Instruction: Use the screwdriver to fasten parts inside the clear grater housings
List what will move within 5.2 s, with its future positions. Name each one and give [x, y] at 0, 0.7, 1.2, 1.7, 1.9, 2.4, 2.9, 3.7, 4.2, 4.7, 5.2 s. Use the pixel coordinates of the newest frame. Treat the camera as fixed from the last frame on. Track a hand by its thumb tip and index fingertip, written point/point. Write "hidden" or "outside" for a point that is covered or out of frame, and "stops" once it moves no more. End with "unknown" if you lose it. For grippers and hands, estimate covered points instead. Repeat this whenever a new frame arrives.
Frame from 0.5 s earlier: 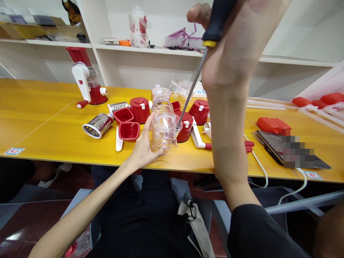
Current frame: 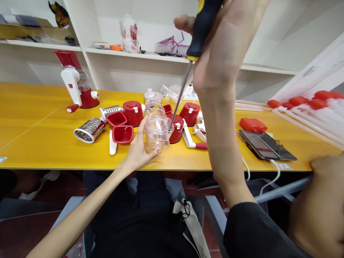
black and yellow screwdriver: [193, 52] [182, 41] [187, 44] [188, 43] [189, 44] [196, 47] [220, 17] [214, 35] [211, 21] [193, 32] [182, 35]
left hand: [164, 152]/[146, 117] [160, 149]/[146, 116] [160, 149]/[147, 116] [161, 149]/[147, 116] [160, 149]/[147, 116] [161, 150]/[147, 117] [162, 150]/[148, 117] [157, 142]/[157, 127] [154, 140]/[150, 128] [155, 142]/[147, 128] [155, 145]/[149, 130]

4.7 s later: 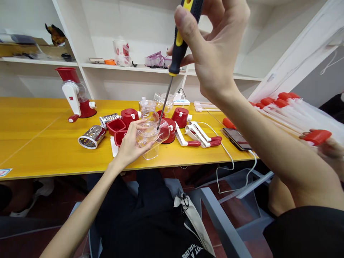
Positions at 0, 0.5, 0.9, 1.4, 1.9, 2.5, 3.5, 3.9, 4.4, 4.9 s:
black and yellow screwdriver: [175, 67] [168, 71] [168, 69] stops
right hand: [179, 11]/outside [172, 15]/outside [164, 20]/outside [170, 12]/outside outside outside outside outside outside outside

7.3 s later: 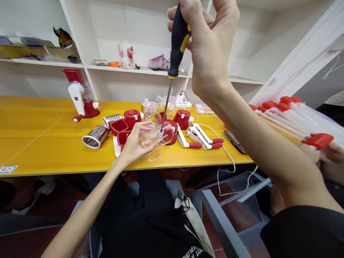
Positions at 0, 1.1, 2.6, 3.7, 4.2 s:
right hand: outside outside/[188, 0] outside [189, 3]/outside [190, 7]/outside

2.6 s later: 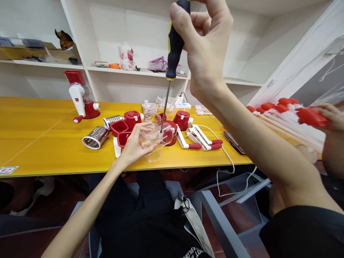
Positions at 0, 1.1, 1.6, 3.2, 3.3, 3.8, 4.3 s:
right hand: [175, 3]/[180, 5] [188, 9]/[184, 3] [189, 13]/[185, 4] [179, 14]/outside [191, 12]/outside [190, 19]/outside [184, 19]/[181, 3]

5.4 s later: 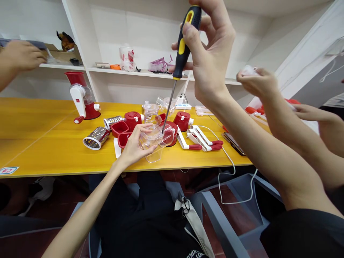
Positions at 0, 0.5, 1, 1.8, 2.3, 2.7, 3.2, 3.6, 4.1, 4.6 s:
right hand: [183, 22]/[190, 2] [195, 20]/outside [202, 27]/outside [202, 30]/outside [203, 25]/outside [222, 27]/outside [199, 29]/outside [200, 27]/outside [183, 23]/[197, 4] [175, 35]/[190, 13]

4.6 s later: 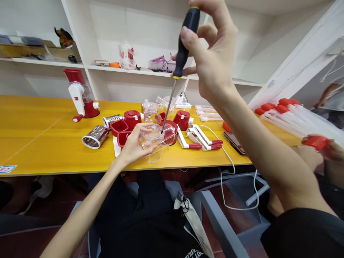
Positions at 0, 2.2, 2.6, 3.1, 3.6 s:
black and yellow screwdriver: [178, 72] [192, 78] [195, 76] [191, 80] [195, 71]
left hand: [156, 146]/[152, 133] outside [157, 143]/[162, 130] [163, 149]/[153, 131] [141, 139]/[154, 126]
right hand: [176, 31]/[191, 7] [213, 47]/[229, 23] [210, 44]/[226, 19] [205, 49]/[220, 29] [212, 31]/[234, 3]

